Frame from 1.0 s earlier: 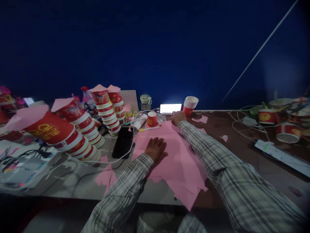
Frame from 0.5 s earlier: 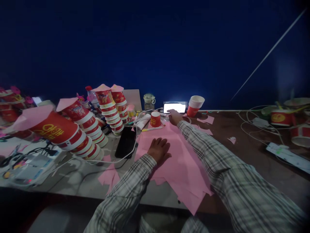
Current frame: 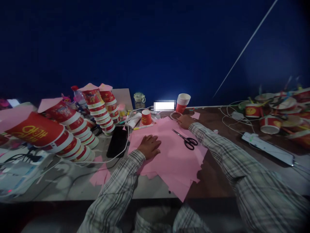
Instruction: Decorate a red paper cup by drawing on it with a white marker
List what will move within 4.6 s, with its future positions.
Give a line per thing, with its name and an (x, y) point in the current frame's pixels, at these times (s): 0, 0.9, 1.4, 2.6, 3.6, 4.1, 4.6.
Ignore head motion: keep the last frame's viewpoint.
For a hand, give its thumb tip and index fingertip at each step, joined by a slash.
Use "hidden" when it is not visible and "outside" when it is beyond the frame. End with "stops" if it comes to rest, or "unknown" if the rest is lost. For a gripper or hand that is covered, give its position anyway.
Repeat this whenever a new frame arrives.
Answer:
black-handled scissors: (186, 139) (185, 141) (186, 139) (187, 138) (199, 135) stops
left hand: (158, 151)/(160, 142) (156, 144)/(155, 143) (153, 136)/(153, 137) (152, 134)/(155, 138) (160, 155)/(165, 149) (162, 153)/(161, 141) (158, 146)/(158, 138)
right hand: (177, 122)/(177, 123) (189, 146)/(186, 142) (191, 143)/(186, 138) (192, 144)/(186, 139) (180, 151)/(178, 141) (177, 180)/(169, 157) (176, 166)/(169, 149)

